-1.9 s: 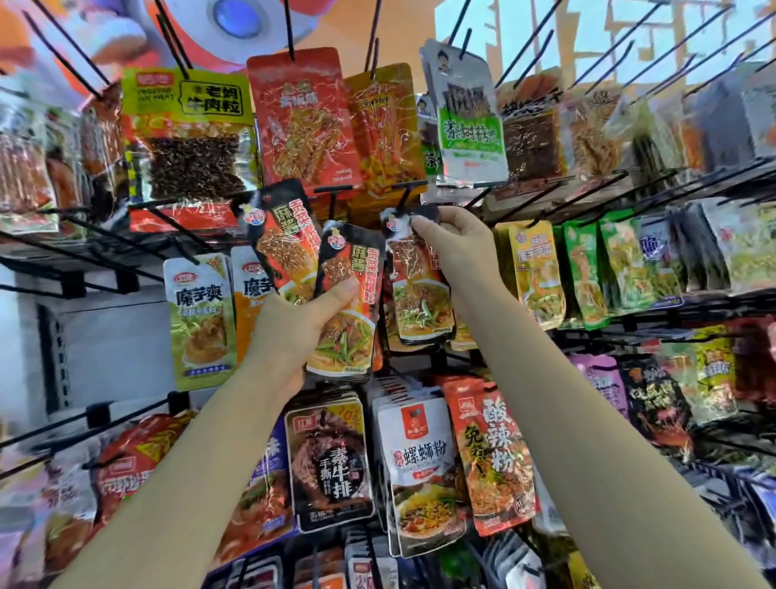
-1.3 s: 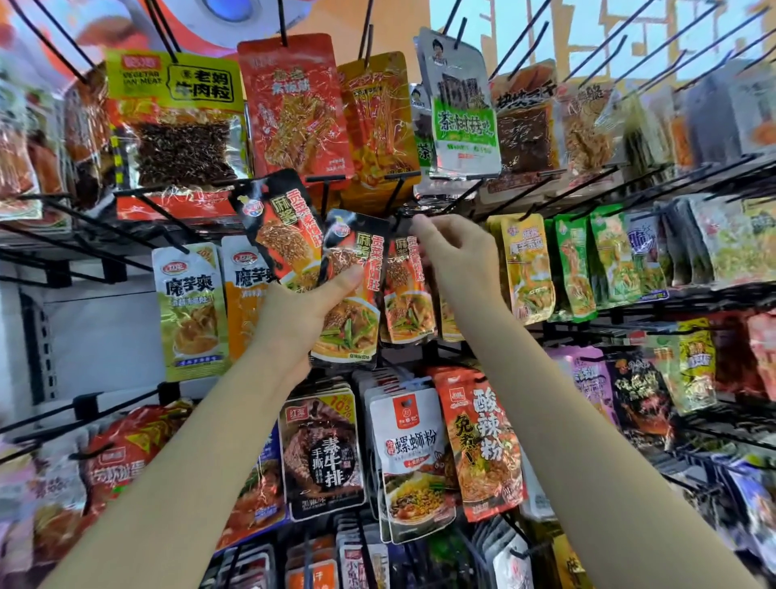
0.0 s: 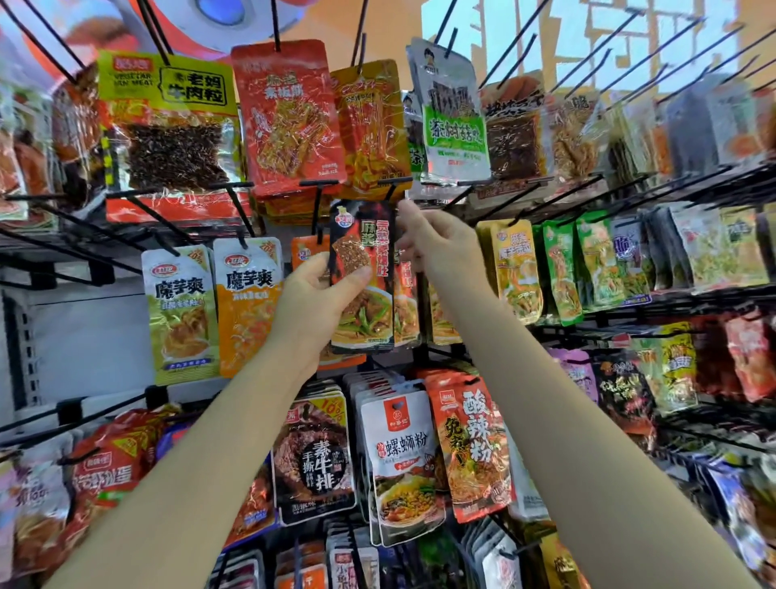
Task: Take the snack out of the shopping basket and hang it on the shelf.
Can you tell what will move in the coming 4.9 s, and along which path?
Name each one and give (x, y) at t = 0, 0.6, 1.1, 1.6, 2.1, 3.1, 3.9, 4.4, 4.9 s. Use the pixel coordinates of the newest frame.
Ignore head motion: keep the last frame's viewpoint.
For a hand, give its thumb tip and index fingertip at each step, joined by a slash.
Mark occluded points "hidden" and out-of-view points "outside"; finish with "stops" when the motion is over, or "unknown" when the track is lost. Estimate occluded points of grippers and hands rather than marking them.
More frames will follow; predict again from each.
black snack packet: (361, 274) (403, 284) (390, 294) (390, 294) hidden hidden hidden hidden hidden
left hand: (370, 270)/(366, 260) (354, 307)/(341, 272) (341, 318)/(327, 288) (592, 568)/(575, 525) outside outside outside outside outside
right hand: (400, 208)/(396, 235) (397, 219)/(409, 248) (379, 274)/(389, 255) (700, 583)/(695, 559) outside outside outside outside outside

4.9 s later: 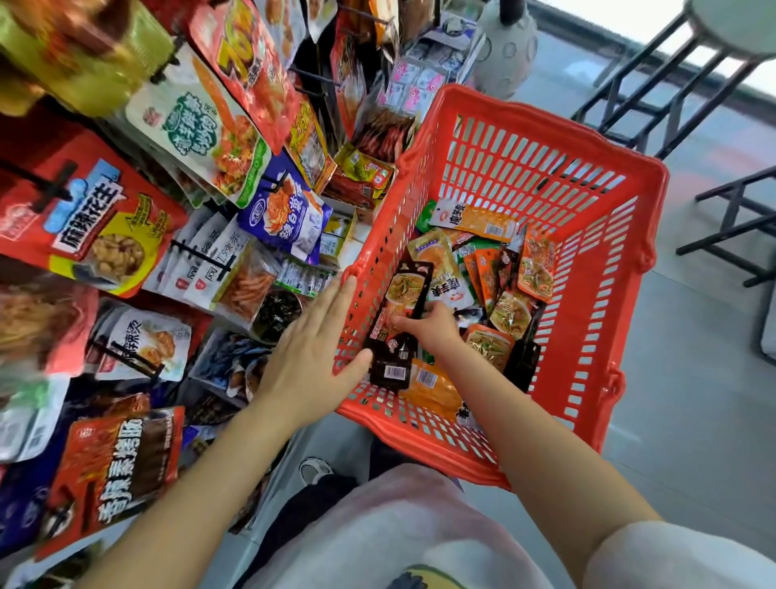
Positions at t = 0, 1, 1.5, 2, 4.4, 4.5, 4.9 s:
black snack packet: (400, 306) (447, 102) (392, 20) outside hidden hidden hidden
black snack packet: hidden (399, 251) (359, 222) (300, 94) hidden hidden hidden
left hand: (371, 346)/(347, 270) (440, 231)/(436, 203) unknown
right hand: (389, 318)/(413, 311) (415, 174)/(417, 118) outside outside unknown

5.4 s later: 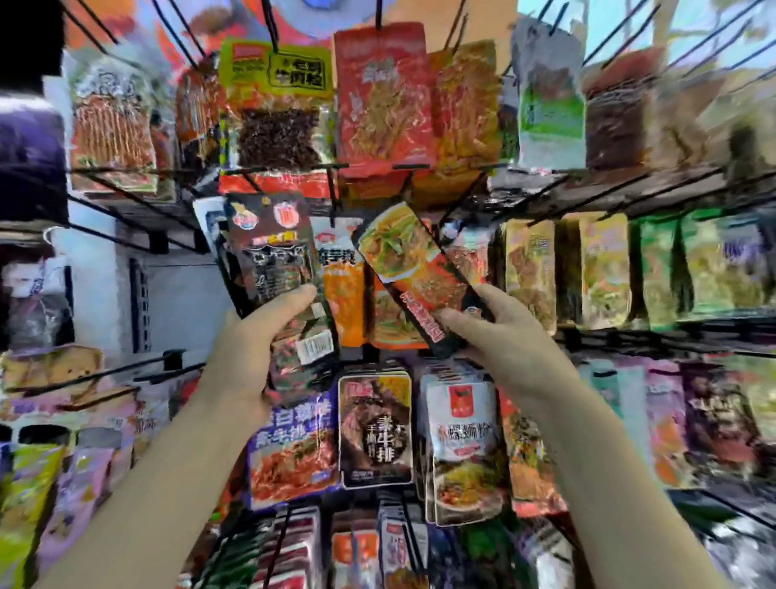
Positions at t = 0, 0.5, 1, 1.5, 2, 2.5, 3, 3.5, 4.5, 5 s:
black snack packet: (422, 277) (483, 273) (489, 265) (478, 280) (478, 280) hidden hidden hidden hidden hidden
black snack packet: (285, 289) (376, 261) (405, 272) (416, 277) (433, 279) (448, 291) (470, 261) (478, 274) (487, 280) hidden
black snack packet: hidden hidden hidden hidden (391, 262) (403, 279) (396, 290) (412, 293) (441, 293) (489, 266)
black snack packet: hidden hidden hidden hidden hidden hidden hidden (370, 258) (390, 271) (409, 285)
green and white konjac snack packet: (221, 249) (327, 216) (356, 224) (367, 237) (354, 203) (361, 224) (346, 232) (350, 221) (359, 224) (363, 227)
left hand: (326, 293)/(335, 308) (403, 271)/(406, 286) (432, 286)/(433, 282) (440, 288)/(438, 278) (419, 251)/(418, 244) (429, 270)/(426, 262) (408, 266)/(412, 271) (429, 265)/(415, 258) (432, 282)/(429, 262) (421, 271)/(422, 272)
right hand: (437, 305)/(436, 300) (495, 197)/(488, 245) (492, 201)/(489, 210) (422, 252)/(445, 270) (424, 260)/(428, 255) (449, 241)/(450, 241) (479, 200)/(476, 219) (496, 206)/(512, 206) (449, 249)/(456, 252) (492, 202)/(505, 231)

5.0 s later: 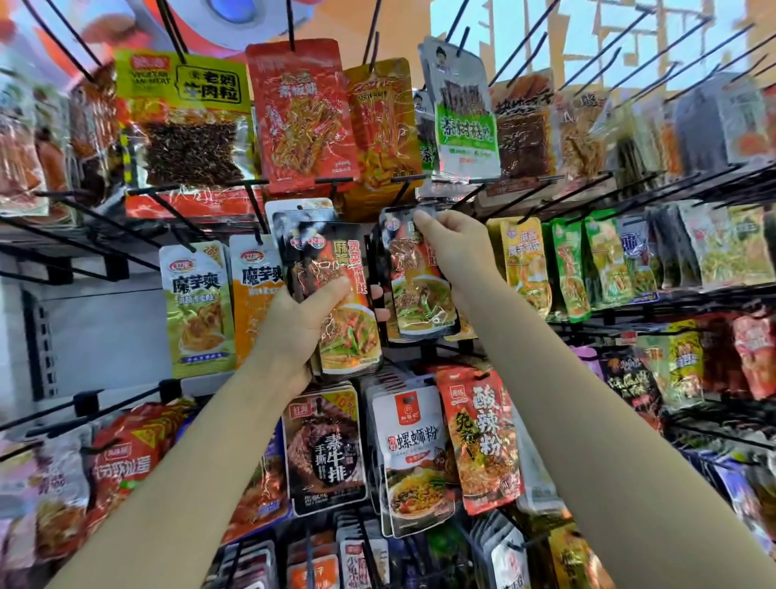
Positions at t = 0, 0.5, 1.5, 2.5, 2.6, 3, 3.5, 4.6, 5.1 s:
black snack packet: (418, 273) (411, 300) hidden hidden hidden hidden hidden hidden hidden
black snack packet: (339, 299) (357, 297) (411, 291) hidden hidden hidden hidden hidden hidden
black snack packet: hidden (308, 273) (352, 297) (411, 283) (413, 293) hidden hidden hidden hidden
black snack packet: hidden hidden (302, 266) (333, 289) (354, 287) (425, 270) (416, 282) stops
green and white konjac snack packet: (289, 243) (286, 246) (277, 241) (284, 270) (308, 269) (328, 288) (328, 290) (180, 295) (174, 296)
left hand: (351, 284)/(355, 284) (364, 276)/(358, 275) (359, 270)/(349, 269) (354, 275)/(347, 283) (366, 276)/(361, 282) (333, 285)/(337, 280) (330, 287)/(333, 284) (163, 289)/(161, 299) (160, 288)/(156, 300)
right hand: (416, 211)/(431, 239) (368, 244)/(370, 263) (369, 240)/(387, 277) (400, 212)/(399, 246) (370, 234)/(377, 271) (418, 210)/(433, 240) (416, 213)/(431, 215) (164, 214)/(173, 233) (160, 213)/(174, 242)

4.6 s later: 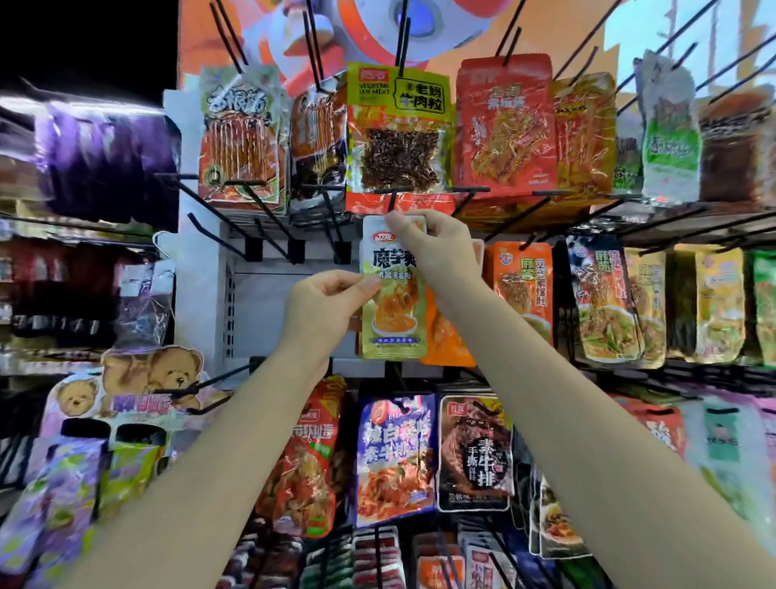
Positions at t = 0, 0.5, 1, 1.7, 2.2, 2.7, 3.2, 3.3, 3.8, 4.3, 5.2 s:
green and white konjac snack packet: (394, 287) (390, 287) (390, 294) (383, 298) (411, 319) hidden hidden hidden hidden hidden hidden
left hand: (377, 280)/(378, 289) (374, 279)/(373, 289) (373, 286)/(371, 295) (369, 294)/(361, 302) (581, 483)/(571, 463) outside outside outside outside outside outside
right hand: (393, 213)/(393, 230) (389, 212)/(397, 239) (399, 214)/(394, 230) (385, 306)/(389, 255) (660, 518)/(650, 496) outside outside outside outside unknown

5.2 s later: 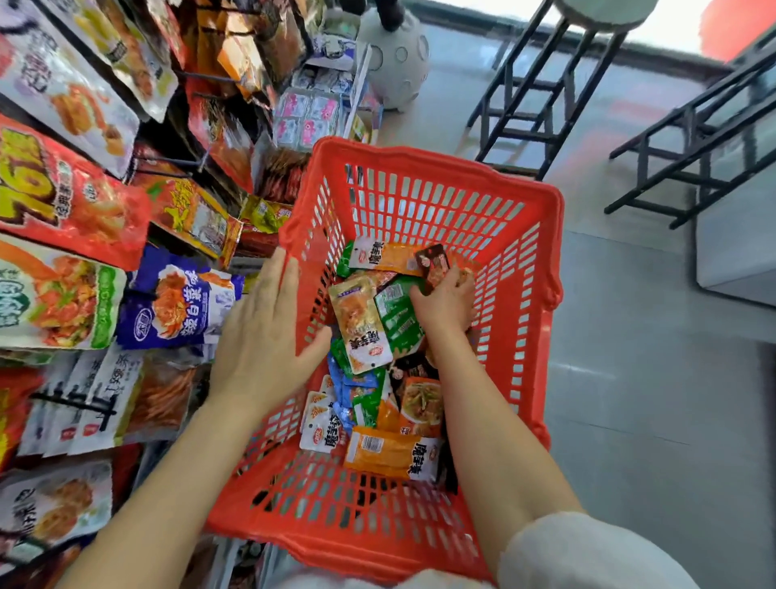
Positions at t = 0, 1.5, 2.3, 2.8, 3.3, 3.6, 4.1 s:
black snack packet: (436, 270) (394, 301) (384, 290) (352, 308) (338, 321) (344, 309) (330, 268)
orange snack packet: (464, 270) (413, 294) hidden hidden hidden (314, 277) (263, 219)
black snack packet: hidden hidden hidden (331, 369) (325, 382) (315, 395) (250, 420)
left hand: (326, 321)/(285, 257) (320, 321)/(289, 260) (318, 320)/(289, 261) (288, 380)/(251, 317) (285, 387)/(255, 323) (305, 378)/(261, 319) (264, 433)/(194, 327)
right hand: (414, 283)/(462, 270) (372, 321)/(439, 286) (381, 312)/(405, 290) (329, 323)/(358, 297) (325, 337)/(344, 308) (324, 340)/(338, 297) (298, 314)/(310, 245)

